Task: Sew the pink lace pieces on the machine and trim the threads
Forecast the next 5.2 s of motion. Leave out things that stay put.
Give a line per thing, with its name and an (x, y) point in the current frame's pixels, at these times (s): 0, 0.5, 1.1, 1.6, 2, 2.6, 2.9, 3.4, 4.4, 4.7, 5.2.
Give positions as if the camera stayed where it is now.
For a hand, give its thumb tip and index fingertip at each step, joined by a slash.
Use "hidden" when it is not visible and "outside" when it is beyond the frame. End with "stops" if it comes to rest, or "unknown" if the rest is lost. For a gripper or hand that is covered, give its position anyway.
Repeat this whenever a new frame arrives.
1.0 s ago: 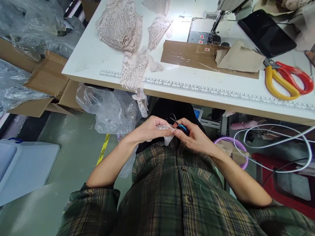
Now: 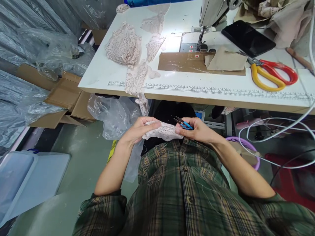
blue thread snips: (184, 123) (189, 116) (184, 119) (180, 124) (176, 128) (203, 82) (207, 82) (177, 110) (181, 112) (177, 114) (173, 115)
pink lace piece: (162, 132) (161, 126) (162, 129) (166, 133) (158, 135) (122, 46) (124, 47) (124, 47) hidden hidden hidden
pink lace piece: (143, 104) (143, 104) (143, 104) (143, 104) (143, 104) (143, 104) (143, 104) (144, 105) (167, 124) (153, 118) (162, 118)
left hand: (163, 126)/(160, 128) (160, 123)/(159, 122) (166, 128)/(165, 130) (167, 130)/(165, 133) (157, 128)/(157, 131) (121, 26)/(128, 23) (115, 27)/(113, 17) (146, 105)/(142, 107) (166, 123)/(166, 121) (153, 124)/(155, 126) (162, 129)/(161, 128)
right hand: (174, 134)/(179, 132) (180, 124)/(176, 122) (177, 122)/(174, 128) (170, 127)/(176, 136) (167, 132)/(172, 135) (194, 85)/(194, 88) (197, 84)/(196, 89) (170, 110)/(163, 109) (173, 111)/(171, 108) (167, 114)/(166, 119) (165, 119)/(166, 124)

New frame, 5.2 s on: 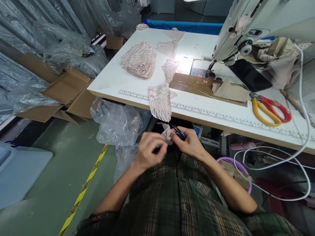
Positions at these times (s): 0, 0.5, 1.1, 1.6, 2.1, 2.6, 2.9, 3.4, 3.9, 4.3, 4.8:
blue thread snips: (179, 132) (194, 133) (191, 138) (188, 138) (188, 134) (188, 130) (188, 127) (189, 130) (193, 141) (193, 143) (186, 139)
pink lace piece: (167, 134) (169, 138) (180, 144) (177, 147) (166, 148) (162, 146) (159, 138) (164, 161) (161, 145) (162, 141) (162, 141)
pink lace piece: (160, 102) (160, 102) (160, 102) (160, 102) (160, 102) (160, 102) (160, 102) (178, 132) (177, 147) (179, 144) (172, 145)
left hand: (167, 145)/(166, 144) (172, 140)/(168, 139) (169, 135)/(168, 127) (174, 138)/(171, 138) (167, 137)/(167, 138) (166, 136)/(165, 139) (170, 128)/(166, 124) (176, 147)/(172, 147) (165, 132)/(167, 132) (167, 124)/(168, 121) (176, 137)/(173, 137)
right hand: (171, 135)/(170, 140) (183, 135)/(181, 133) (182, 140)/(179, 142) (180, 139)/(177, 143) (168, 131)/(168, 141) (168, 134)/(171, 143) (182, 127)/(180, 133) (180, 131)/(180, 135) (184, 143)/(184, 149) (184, 143)/(185, 149) (180, 139)/(177, 147)

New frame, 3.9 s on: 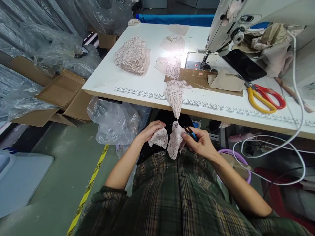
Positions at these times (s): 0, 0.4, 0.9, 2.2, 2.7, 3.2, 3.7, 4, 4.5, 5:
blue thread snips: (191, 134) (192, 135) (185, 132) (188, 120) (201, 122) (187, 135) (183, 133) (185, 131) (189, 129) (192, 126)
pink lace piece: (175, 140) (177, 137) (171, 138) (161, 135) (166, 135) (166, 135) hidden hidden hidden hidden
pink lace piece: (176, 96) (176, 96) (176, 96) (176, 96) (174, 135) (180, 131) (176, 143) (169, 143) (168, 143) (163, 138)
left hand: (163, 128)/(166, 128) (165, 119)/(166, 116) (174, 131)/(171, 131) (171, 122)/(171, 119) (167, 152)/(159, 156) (174, 145)/(171, 134) (174, 138)/(171, 137) (174, 136)/(172, 136) (175, 135)/(170, 138) (165, 132)/(164, 121)
right hand: (182, 135)/(183, 142) (183, 136)/(184, 142) (178, 132)/(176, 140) (193, 120)/(182, 128) (205, 118)/(193, 127) (176, 138)/(175, 137) (185, 134)/(180, 143) (176, 129)/(175, 139) (174, 132)/(178, 140) (178, 127)/(181, 122)

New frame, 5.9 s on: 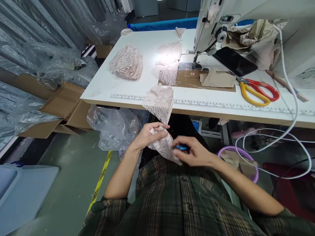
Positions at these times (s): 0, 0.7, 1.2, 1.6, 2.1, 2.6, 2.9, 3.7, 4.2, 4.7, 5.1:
blue thread snips: (181, 147) (177, 142) (175, 139) (189, 122) (183, 138) (170, 127) (168, 127) (181, 132) (178, 121) (181, 154) (179, 147)
pink lace piece: (159, 102) (159, 102) (159, 102) (161, 102) (167, 135) (166, 141) (163, 141) (164, 140) (163, 142) hidden hidden
pink lace piece: (166, 73) (166, 73) (166, 73) (166, 73) (166, 73) (166, 73) (166, 73) (166, 73) (161, 105) (164, 147) (161, 142)
left hand: (169, 135)/(169, 129) (167, 132)/(165, 135) (165, 130)/(163, 128) (173, 126)/(170, 131) (169, 131)/(171, 123) (169, 134)/(170, 134) (167, 132)/(168, 133) (165, 134)/(161, 123) (156, 129)/(163, 121) (166, 137)/(166, 129) (166, 134)/(166, 135)
right hand: (174, 151)/(172, 153) (168, 128)/(172, 137) (166, 145)/(172, 143) (176, 124)/(180, 124) (174, 140)/(171, 141) (173, 125)/(172, 135) (172, 126)/(174, 137) (171, 134)/(176, 135) (170, 120)/(175, 129) (172, 159)/(173, 161) (168, 128)/(169, 137)

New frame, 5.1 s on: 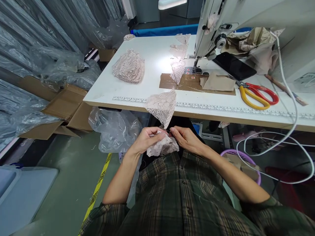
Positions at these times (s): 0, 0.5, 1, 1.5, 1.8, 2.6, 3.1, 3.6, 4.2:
blue thread snips: (180, 150) (178, 143) (177, 137) (188, 124) (184, 138) (170, 121) (174, 132) (177, 140) (196, 133)
pink lace piece: (162, 144) (162, 144) (162, 143) (153, 138) (153, 138) hidden hidden hidden hidden
pink lace piece: (162, 106) (162, 106) (162, 106) (169, 120) (173, 135) (165, 144) (163, 145) (163, 145) (171, 148)
pink lace piece: (178, 70) (178, 70) (178, 70) (178, 70) (178, 70) (178, 70) (178, 70) (178, 70) (163, 118)
left hand: (168, 136)/(167, 137) (169, 136)/(166, 139) (168, 132)/(165, 126) (179, 144)/(175, 149) (172, 138)/(171, 124) (168, 136)/(168, 137) (168, 138)/(166, 141) (169, 134)/(167, 127) (168, 141)/(164, 152)
right hand: (169, 130)/(170, 139) (169, 132)/(174, 141) (170, 141)/(175, 140) (176, 126)/(181, 122) (178, 140)/(173, 140) (171, 121)/(172, 132) (168, 134)/(172, 143) (169, 143)/(175, 141) (186, 130)/(187, 134)

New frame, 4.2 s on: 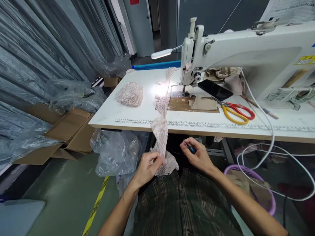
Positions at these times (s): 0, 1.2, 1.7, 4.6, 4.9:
blue thread snips: (190, 148) hidden hidden hidden (184, 145)
pink lace piece: (160, 136) (165, 164) (161, 165) hidden hidden
pink lace piece: (161, 105) (161, 105) (161, 105) (161, 105) (160, 124)
left hand: (165, 157)/(162, 169) (168, 161)/(165, 162) (163, 159)/(163, 160) (156, 134)/(156, 134) (167, 142)/(161, 152)
right hand: (181, 146)/(183, 150) (171, 155)/(171, 160) (167, 150)/(169, 161) (177, 144)/(177, 145) (178, 146)/(181, 150)

